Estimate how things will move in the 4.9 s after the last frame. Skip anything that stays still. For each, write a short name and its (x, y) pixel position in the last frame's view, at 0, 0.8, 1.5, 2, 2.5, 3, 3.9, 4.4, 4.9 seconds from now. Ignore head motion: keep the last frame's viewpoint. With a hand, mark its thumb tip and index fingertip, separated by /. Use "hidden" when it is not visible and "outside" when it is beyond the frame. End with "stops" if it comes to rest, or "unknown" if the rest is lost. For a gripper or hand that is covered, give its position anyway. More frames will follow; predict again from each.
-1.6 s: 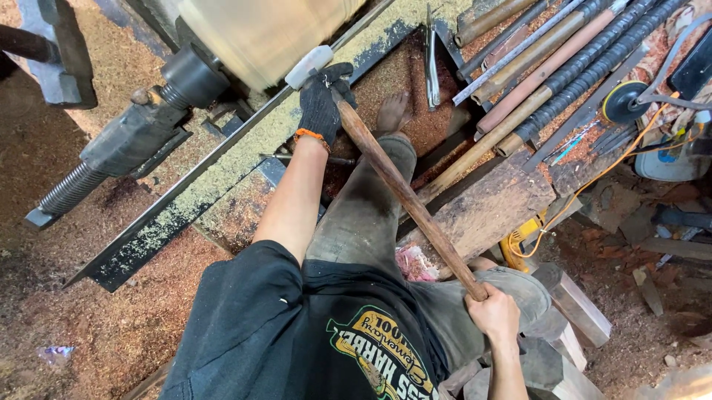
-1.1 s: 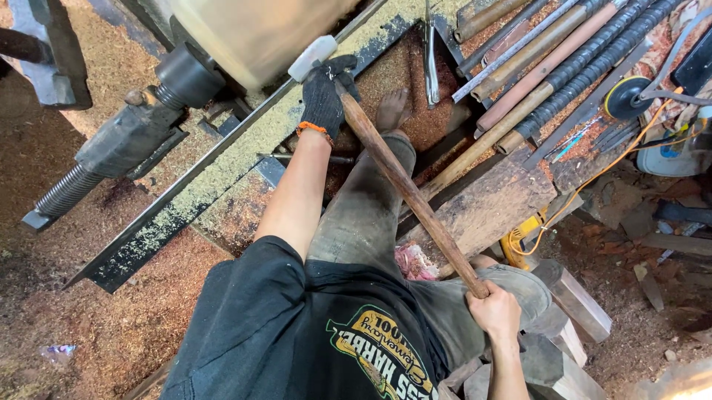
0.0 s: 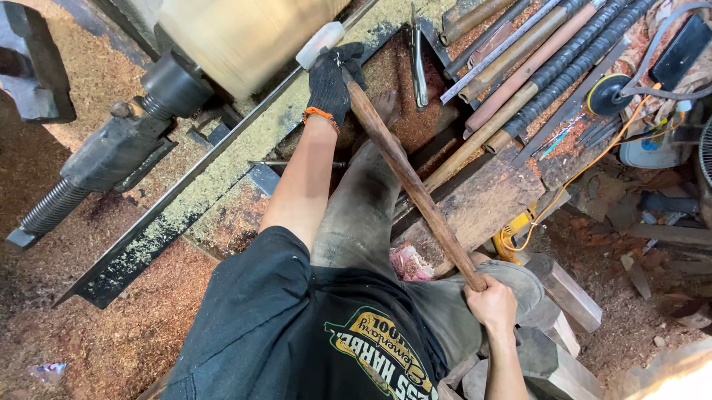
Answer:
long wooden-handled lathe chisel with a white guard: (405, 172) (410, 164) (400, 172) (394, 178) (389, 187) (386, 188) (379, 194) (377, 192) (383, 186)
left hand: (339, 47)/(357, 49) (354, 35)/(368, 38) (332, 52)/(349, 50) (318, 63)/(337, 60) (304, 70)/(327, 68) (296, 75)/(313, 72) (291, 87)/(310, 83) (295, 90)/(305, 86) (299, 78)/(320, 77)

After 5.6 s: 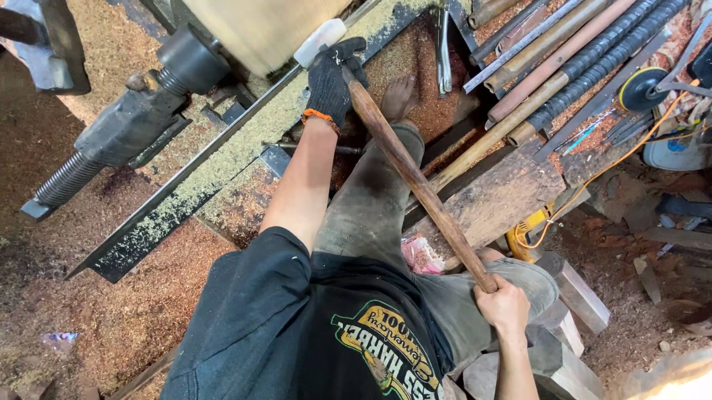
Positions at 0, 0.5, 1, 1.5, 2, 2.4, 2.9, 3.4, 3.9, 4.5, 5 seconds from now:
long wooden-handled lathe chisel with a white guard: (408, 169) (412, 165) (407, 169) (402, 175) (399, 177) (396, 179) (393, 181) (391, 184) (397, 179) (390, 190) (385, 193)
left hand: (346, 45)/(359, 44) (354, 35)/(367, 37) (337, 50)/(356, 47) (317, 52)/(346, 55) (319, 59)/(330, 55) (318, 62)/(334, 60) (305, 66)/(325, 65) (296, 70)/(317, 68) (323, 62)/(335, 57) (323, 60)/(344, 57) (313, 67)/(333, 66)
right hand: (478, 284)/(485, 280) (477, 283)/(485, 277) (477, 285)/(485, 279) (477, 287)/(484, 284) (476, 287)/(484, 284) (477, 288)/(485, 284) (476, 289)/(484, 282) (474, 290)/(483, 283) (477, 287)/(485, 284) (458, 305)/(465, 303) (459, 302)/(466, 300)

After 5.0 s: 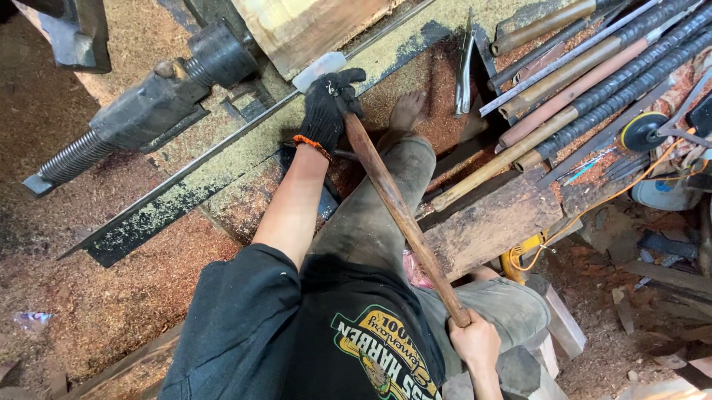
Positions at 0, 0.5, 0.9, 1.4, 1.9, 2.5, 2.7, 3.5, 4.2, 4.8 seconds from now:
long wooden-handled lathe chisel with a white guard: (394, 202) (400, 210) (404, 205) (410, 208) (385, 208) (387, 204) (386, 202) (389, 200) (398, 195) (409, 187)
left hand: (339, 72)/(358, 73) (351, 84)/(368, 83) (350, 75)/(369, 73) (371, 82)/(385, 82) (325, 85)/(336, 76) (327, 84)/(337, 76) (329, 84)/(339, 77) (333, 80)/(345, 75) (350, 66)/(362, 65) (369, 54)/(378, 50)

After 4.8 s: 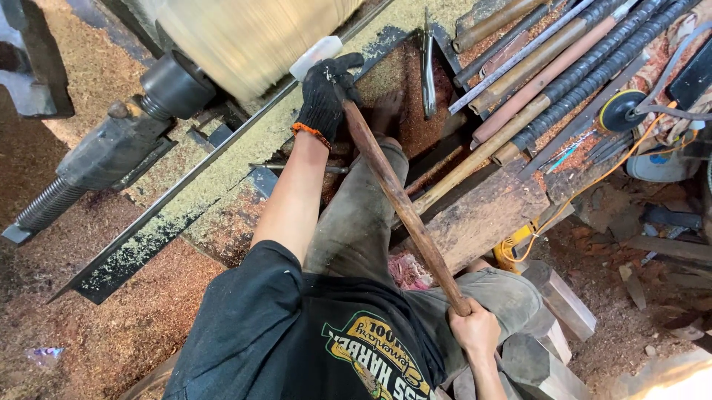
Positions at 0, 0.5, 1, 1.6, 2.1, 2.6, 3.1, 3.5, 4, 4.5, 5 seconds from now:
long wooden-handled lathe chisel with a white guard: (392, 190) (400, 182) (402, 178) (411, 186) (406, 184) (409, 174) (416, 165) (404, 180) (380, 204) stops
left hand: (333, 61)/(342, 55) (343, 51)/(353, 51) (349, 44)/(363, 39) (364, 50)/(380, 50) (349, 53)/(359, 54) (356, 44)/(365, 50) (360, 47)/(372, 52) (350, 58)/(368, 58) (314, 81)/(328, 77) (303, 90)/(311, 83) (309, 86)/(311, 75)

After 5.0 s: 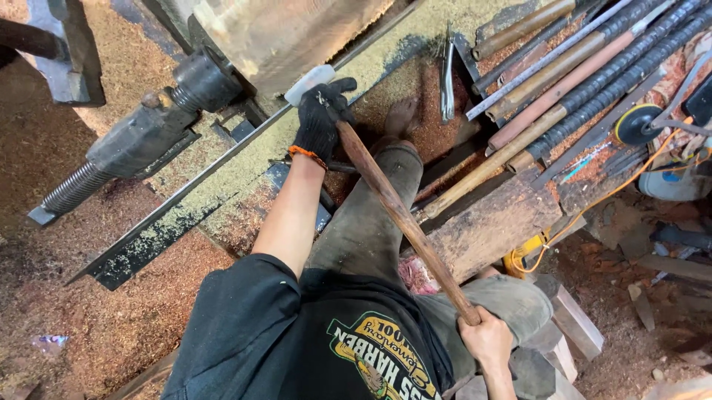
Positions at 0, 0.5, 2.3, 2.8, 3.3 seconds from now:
long wooden-handled lathe chisel with a white guard: (393, 204) (423, 208) (663, 158) stops
left hand: (332, 83)/(335, 73) (371, 80)/(388, 73) outside (391, 300)/(411, 277) (414, 327)/(429, 308)
right hand: (462, 315)/(469, 315) (466, 318)/(471, 314) (623, 329)/(627, 297) outside unknown

